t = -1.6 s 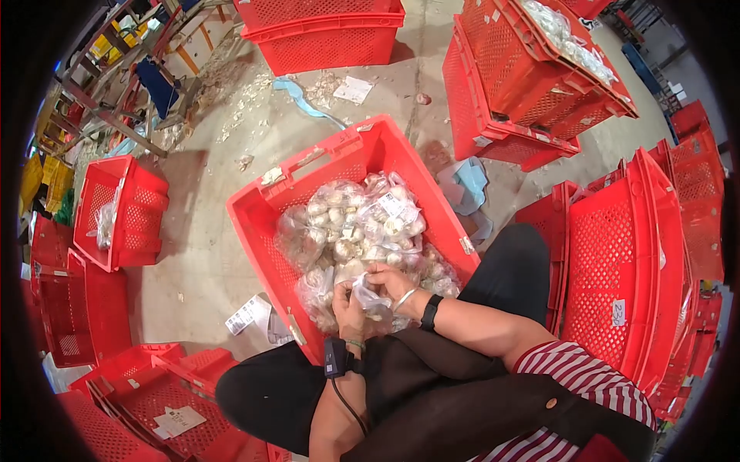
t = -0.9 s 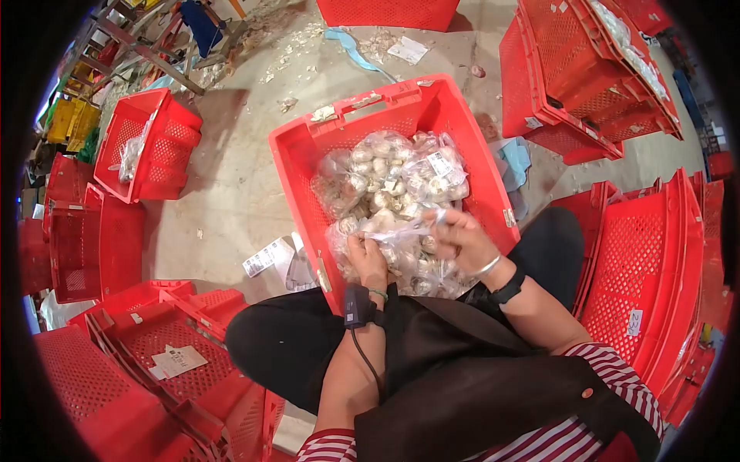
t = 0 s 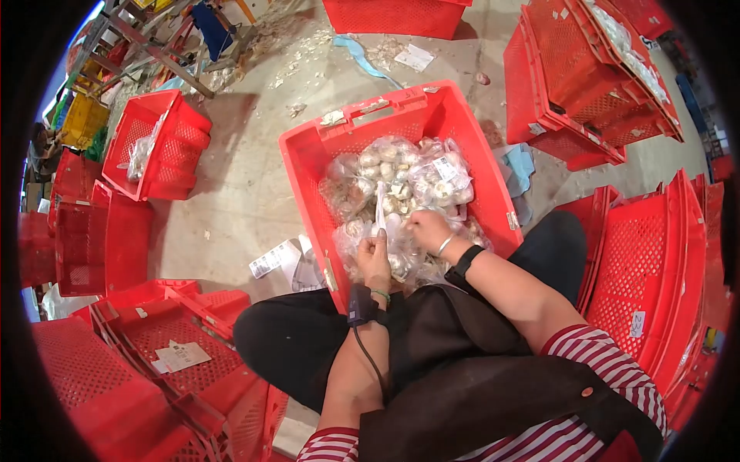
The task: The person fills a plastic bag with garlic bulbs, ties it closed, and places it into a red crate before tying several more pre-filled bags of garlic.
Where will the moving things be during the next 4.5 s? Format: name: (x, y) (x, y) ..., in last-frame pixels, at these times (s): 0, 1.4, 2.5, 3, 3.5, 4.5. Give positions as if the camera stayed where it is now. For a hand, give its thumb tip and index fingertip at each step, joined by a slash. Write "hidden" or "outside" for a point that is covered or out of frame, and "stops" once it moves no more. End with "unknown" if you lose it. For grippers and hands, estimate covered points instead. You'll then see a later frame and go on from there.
split yellowish garlic bulb: hidden hidden (435, 205) (440, 219) (405, 168) (377, 107)
left hand: (375, 231)/(382, 241) (374, 240)/(374, 244) (389, 248)/(391, 239) (420, 237)/(427, 207) (426, 155)/(420, 140) (400, 87)/(389, 86)
right hand: (407, 230)/(406, 227) (418, 218)/(415, 213) (442, 214)/(432, 194) (455, 198)/(417, 189) (465, 163)/(447, 150) (478, 86)/(478, 76)

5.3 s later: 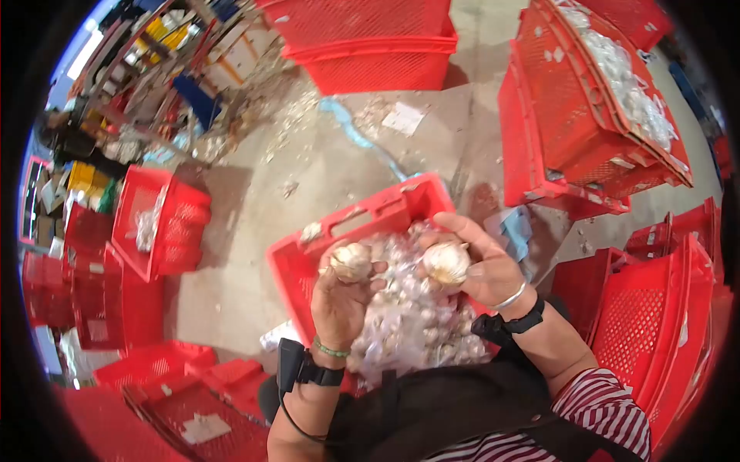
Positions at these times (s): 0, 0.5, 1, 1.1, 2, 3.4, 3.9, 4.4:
clear plastic bag of garlic: (393, 329) (393, 329) (393, 329) (393, 329) (396, 337) (364, 360) (365, 364) (377, 352)
split yellowish garlic bulb: (349, 262) (369, 314) (374, 301) (367, 295) (237, 170) stops
pinkish white garlic bulb: (446, 263) (413, 319) (341, 375) (331, 368) hidden hidden hidden hidden
left hand: (329, 267)/(346, 240) (318, 352)/(328, 321) (316, 348)/(306, 322) (317, 351)/(298, 320) (374, 354)/(358, 341) (353, 405)/(353, 400) (362, 413)/(361, 411) (371, 414)/(371, 414)
right hand: (479, 263)/(437, 219) (413, 292)/(406, 301) (327, 349)/(320, 329) (309, 342)/(307, 324) (397, 354)/(395, 343) (349, 365)/(353, 361) (345, 323)/(342, 314) (364, 316)/(364, 295)

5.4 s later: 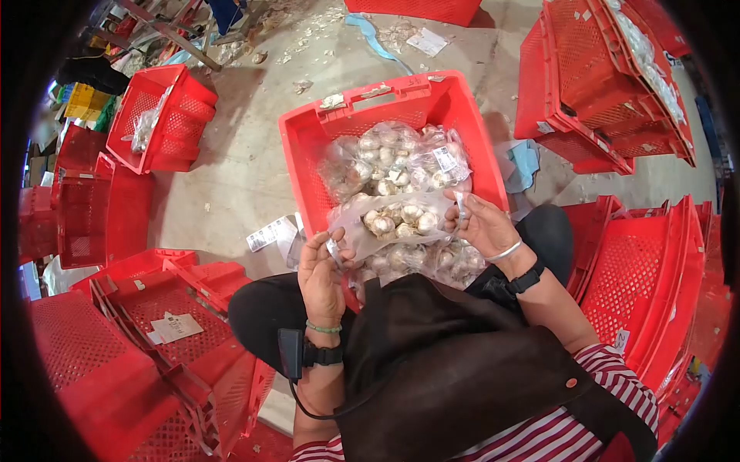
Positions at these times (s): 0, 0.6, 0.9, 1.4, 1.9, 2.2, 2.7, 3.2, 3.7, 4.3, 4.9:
clear plastic bag of garlic: (397, 222) (390, 226) (399, 225) (391, 224) (396, 225) (413, 230) (419, 230) (419, 221) (412, 228) (413, 230) (718, 228)
left hand: (332, 257)/(327, 232) (403, 240)/(405, 242) (365, 238)/(371, 237) (329, 221)/(330, 234) (365, 239)/(353, 261) (381, 251)/(373, 272) (368, 253)/(375, 256) (395, 232)/(400, 222) (359, 234)/(356, 239) (383, 253)/(371, 230) (388, 178)/(386, 166)
right hand: (470, 199)/(448, 195) (401, 276)/(397, 230) (437, 234)/(425, 220) (434, 214)/(426, 200) (440, 204)/(430, 188) (456, 204)/(446, 189) (460, 210)/(447, 191) (413, 284)/(407, 233) (439, 230)/(435, 234) (431, 235)/(434, 232) unknown

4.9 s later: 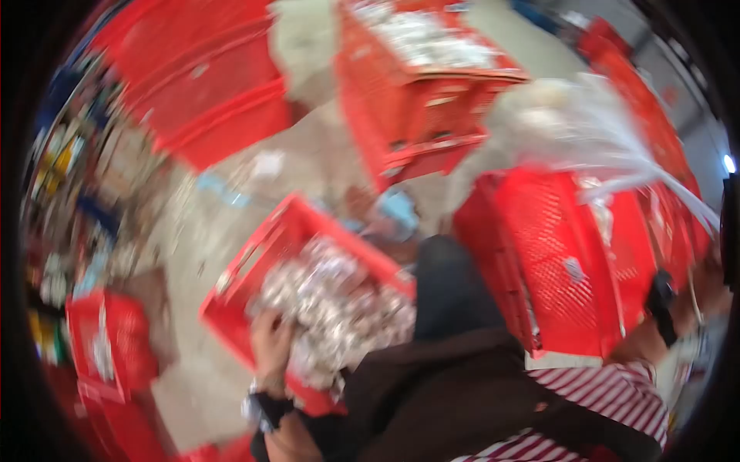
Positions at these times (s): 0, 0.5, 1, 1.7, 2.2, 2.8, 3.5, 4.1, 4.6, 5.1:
labelled plastic bag of garlic: (330, 271) (330, 271) (330, 279) (334, 272) (335, 317) (336, 319) (344, 316) (349, 332) (351, 328) (325, 315)
left hand: (288, 324)/(282, 316) (257, 331)/(246, 321) (302, 304)/(294, 294) (347, 284)/(336, 281) (329, 343)/(326, 321) (332, 351)/(315, 339) (339, 349)/(326, 337) (345, 350)/(334, 344) (340, 350)/(326, 340) (330, 348)/(297, 333)

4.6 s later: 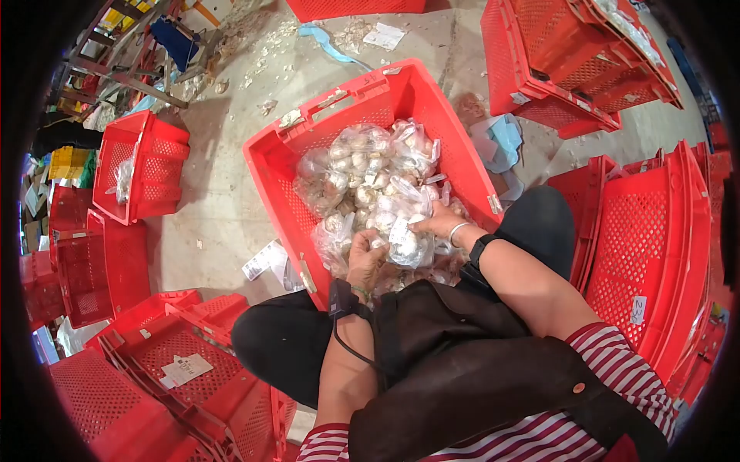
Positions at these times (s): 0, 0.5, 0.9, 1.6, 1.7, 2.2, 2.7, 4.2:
labelled plastic bag of garlic: (405, 231) (391, 201) (393, 216) (398, 229) (397, 225) (395, 214) (389, 216) (405, 214)
left hand: (387, 248)/(376, 230) (385, 240)/(354, 205) (385, 247)/(378, 224) (363, 232)/(373, 224) (358, 233)/(367, 225) (364, 237)/(366, 229) (372, 230)/(363, 226) (398, 235)/(389, 233)
right hand: (414, 227)/(425, 208) (419, 211)/(418, 183) (418, 232)/(413, 216) (446, 197)/(446, 192) (452, 190)/(453, 186) (429, 212)/(419, 188) (418, 200)/(422, 208) (434, 177)/(429, 180)

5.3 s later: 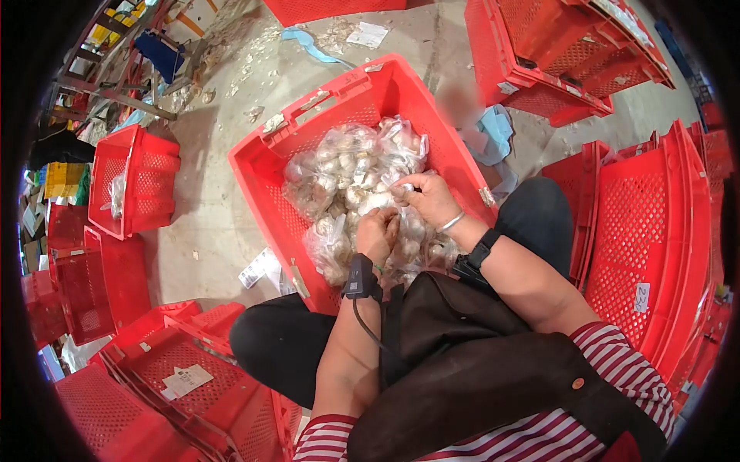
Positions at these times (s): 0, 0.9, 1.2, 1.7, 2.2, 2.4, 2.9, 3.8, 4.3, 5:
labelled plastic bag of garlic: (387, 214) (382, 213) (386, 211) (389, 209) (396, 214) (394, 213) (404, 217) (398, 219) (392, 217) (389, 221)
left hand: (397, 218)/(394, 211) (384, 224)/(384, 218) (389, 220)/(390, 216) (393, 225)/(390, 222) (394, 222)/(393, 218) (388, 221)/(387, 220) (372, 219)/(374, 219) (360, 215)/(367, 220) (394, 236)/(378, 218) (364, 232)/(362, 228)
right hand: (393, 190)/(392, 191) (396, 215)/(391, 205) (401, 217)/(400, 213) (406, 217)/(399, 210) (413, 211)/(407, 210) (406, 224)/(400, 226) (443, 175)/(442, 166) (419, 193)/(431, 151) (413, 218)/(412, 211) (398, 216)/(403, 203)

